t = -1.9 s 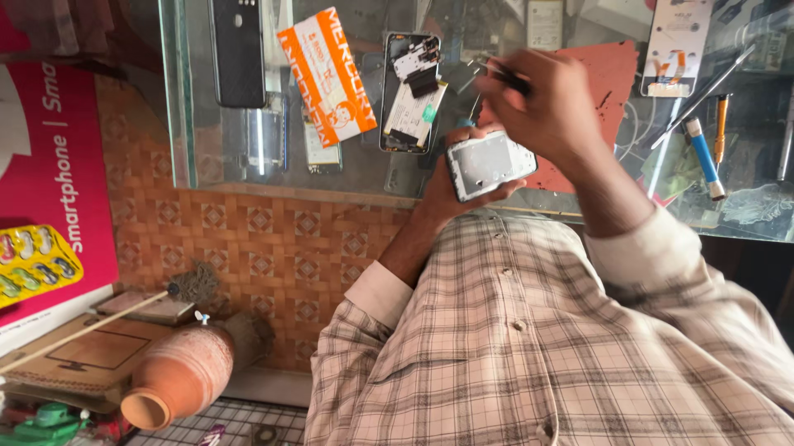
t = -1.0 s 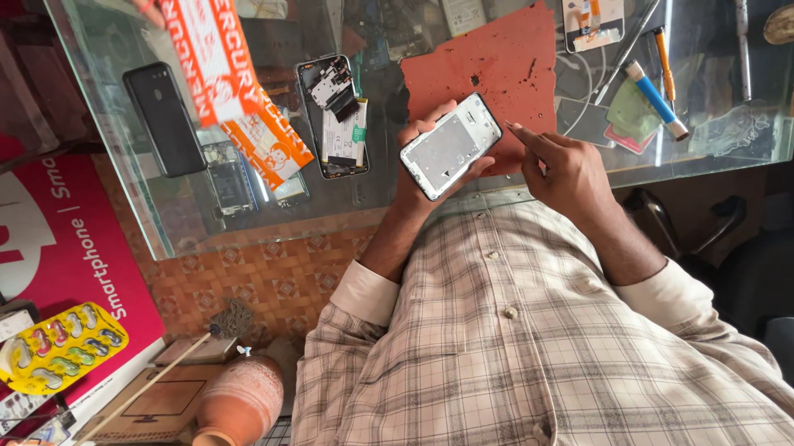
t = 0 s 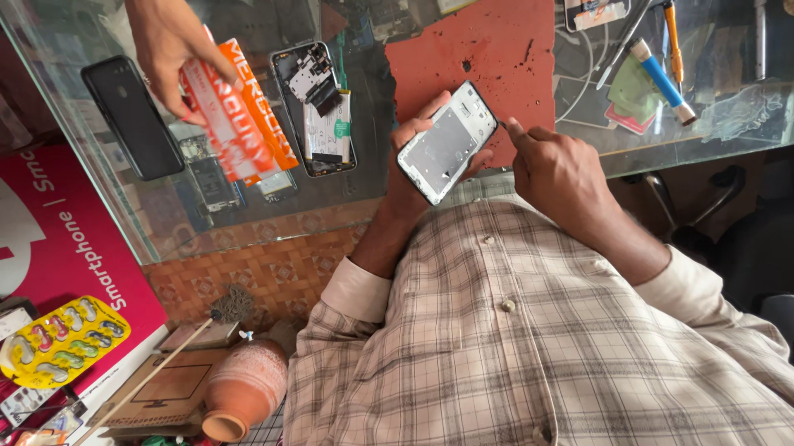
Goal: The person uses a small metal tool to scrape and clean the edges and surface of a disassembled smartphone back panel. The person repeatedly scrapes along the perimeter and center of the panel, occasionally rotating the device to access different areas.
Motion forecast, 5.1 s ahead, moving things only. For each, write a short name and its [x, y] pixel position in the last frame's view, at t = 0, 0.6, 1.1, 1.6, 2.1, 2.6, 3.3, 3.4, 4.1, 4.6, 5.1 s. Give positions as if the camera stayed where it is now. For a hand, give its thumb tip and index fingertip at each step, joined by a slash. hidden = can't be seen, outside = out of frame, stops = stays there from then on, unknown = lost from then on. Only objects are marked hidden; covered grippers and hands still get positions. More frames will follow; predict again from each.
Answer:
smartphone back panel: [448, 142] [443, 143] [451, 148] [461, 148] [457, 148] [455, 145] [415, 100] [418, 101] [439, 99] [429, 87] [440, 107]
small metal tweezers: [510, 134] [491, 107] [497, 116] [510, 124] [513, 128] [516, 132] [478, 98] [489, 106] [504, 139] [495, 129] [492, 135]
left hand: [483, 162]/[431, 124] [476, 161]/[434, 121] [477, 168]/[442, 129] [491, 170]/[449, 132] [471, 169]/[448, 132] [475, 167]/[443, 119] [444, 121]/[398, 52] [438, 114]/[393, 42] [442, 103]/[394, 41] [426, 80]/[386, 21] [433, 92]/[406, 37]
right hand: [518, 150]/[506, 117] [512, 134]/[495, 102] [520, 144]/[502, 110] [529, 158]/[515, 121] [521, 146]/[508, 111] [530, 150]/[510, 110] [505, 123]/[481, 87] [511, 132]/[486, 95] [518, 157]/[506, 140] [514, 156]/[500, 136] [501, 150]/[490, 127]

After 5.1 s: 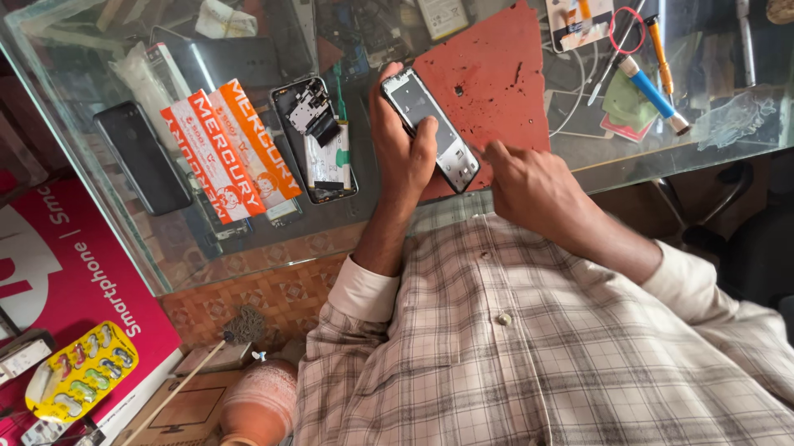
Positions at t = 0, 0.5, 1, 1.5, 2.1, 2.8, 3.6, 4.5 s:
smartphone back panel: [431, 129] [425, 124] [424, 126] [424, 125] [426, 125] [445, 165] [422, 149] [423, 152]
small metal tweezers: [483, 154] [431, 86] [426, 87] [428, 86] [426, 83] [484, 96] [470, 103] [467, 106]
left hand: [423, 115]/[392, 65] [421, 117]/[390, 67] [419, 117]/[388, 67] [419, 118]/[389, 66] [420, 117]/[390, 66] [433, 110]/[430, 113] [430, 97]/[415, 111] [431, 100]/[412, 111]
right hand: [492, 167]/[479, 146] [450, 106]/[439, 90] [438, 104]/[424, 82] [440, 104]/[425, 81] [436, 107]/[423, 81] [492, 116]/[475, 98] [484, 121]/[464, 102] [478, 123]/[468, 109]

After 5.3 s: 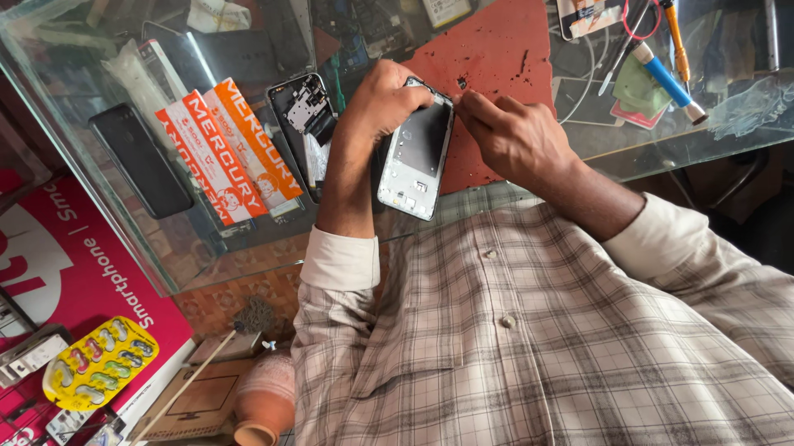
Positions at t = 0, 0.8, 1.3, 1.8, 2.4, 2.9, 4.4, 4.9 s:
smartphone back panel: [417, 150] [418, 153] [420, 155] [435, 161] [453, 168] [432, 142] stops
small metal tweezers: [464, 102] [465, 103] [466, 107] [468, 103] [476, 159] [576, 149] [556, 109] [556, 109]
blue-handled brush: [669, 83] [669, 83] [669, 83] [669, 83] [669, 83] [669, 83] [438, 93] [443, 97]
left hand: [427, 99]/[409, 111] [425, 99]/[409, 112] [427, 100]/[412, 108] [433, 101]/[427, 104] [445, 112]/[439, 115] [414, 94]/[409, 87] stops
right hand: [474, 125]/[463, 108] [477, 123]/[470, 108] [477, 123]/[464, 102] [480, 127]/[462, 105] [494, 176]/[472, 168] [558, 155]/[550, 134] [462, 116]/[442, 87] [460, 118]/[447, 90]

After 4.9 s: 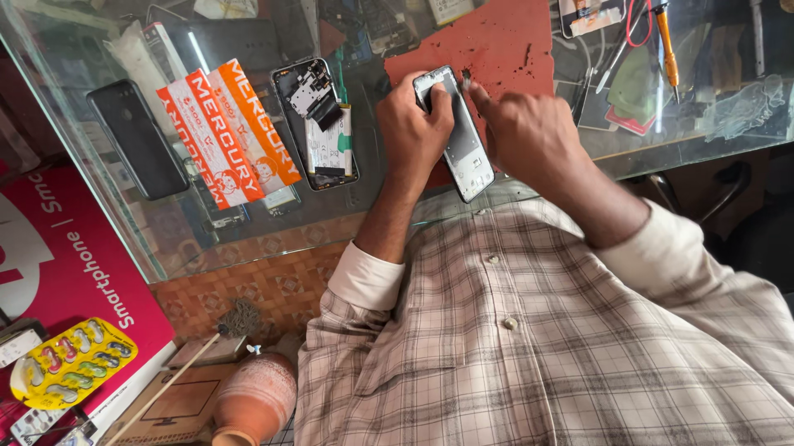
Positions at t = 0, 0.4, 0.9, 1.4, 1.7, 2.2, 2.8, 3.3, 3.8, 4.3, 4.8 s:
blue-handled brush: [470, 87] [468, 83] [481, 90] [486, 115] [485, 108] [475, 89] [505, 137] [530, 138] [472, 77] [501, 110] [580, 87]
right hand: [483, 110]/[472, 81] [486, 111]/[475, 84] [498, 104]/[479, 85] [485, 115]/[473, 95] [488, 104]/[475, 94] [493, 120]/[480, 92] [506, 150]/[489, 111] [544, 173]/[531, 130] [484, 110]/[471, 69] [495, 121]/[479, 88] [589, 125]/[582, 95]

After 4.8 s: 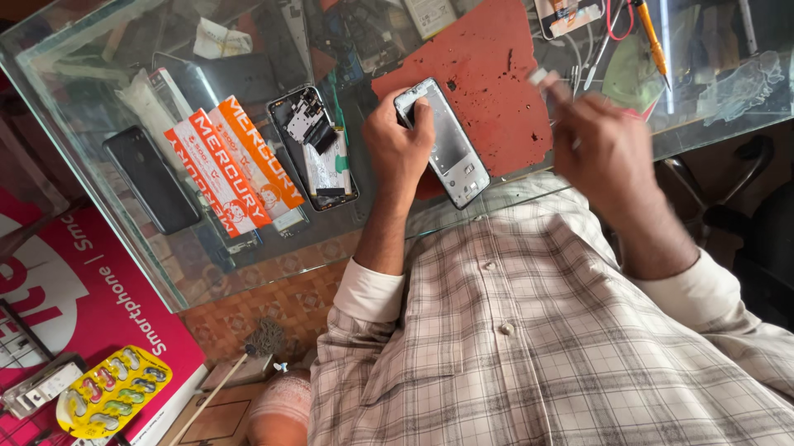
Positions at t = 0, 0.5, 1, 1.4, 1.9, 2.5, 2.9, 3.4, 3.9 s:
small metal tweezers: [578, 84] [564, 109] [458, 84] [446, 86] [445, 87] [454, 96] [477, 149] [496, 116] [450, 91]
blue-handled brush: [551, 92] [624, 97] stops
right hand: [568, 126]/[557, 98] [559, 117]/[574, 115] [467, 103]/[455, 87] [457, 113]/[446, 90] [457, 114]/[445, 90] [469, 108]/[453, 98] [502, 157]/[487, 155] [509, 128]/[490, 104] [460, 99]/[442, 81]

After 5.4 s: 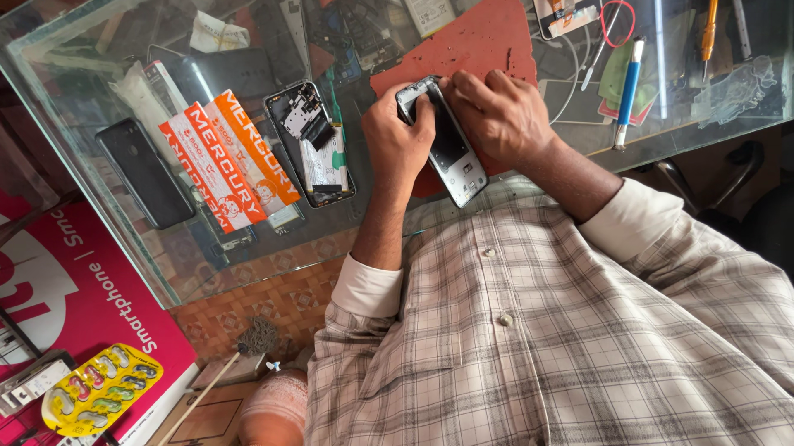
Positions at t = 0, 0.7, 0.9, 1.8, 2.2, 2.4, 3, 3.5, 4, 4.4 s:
smartphone back panel: [443, 141] [446, 143] [445, 139] [414, 128] [414, 127] [414, 127] [414, 127] [415, 127] [415, 126] [423, 130]
small metal tweezers: [448, 83] [490, 144] [509, 175] [478, 98] [474, 102] [473, 102] [475, 102] [473, 103] [467, 100] [479, 97]
left hand: [425, 95]/[423, 87] [428, 96]/[425, 92] [425, 94]/[422, 90] [406, 125]/[362, 114] [406, 123]/[363, 113] [405, 123]/[363, 112] [404, 123]/[363, 113] [404, 123]/[362, 110] [404, 124]/[365, 112] [416, 127]/[378, 121]
right hand: [460, 108]/[447, 81] [520, 149]/[510, 153] [537, 171]/[517, 178] [488, 111]/[477, 92] [480, 115]/[469, 94] [479, 116]/[469, 95] [482, 119]/[470, 95] [481, 121]/[470, 96] [480, 123]/[468, 96] [499, 114]/[484, 99]

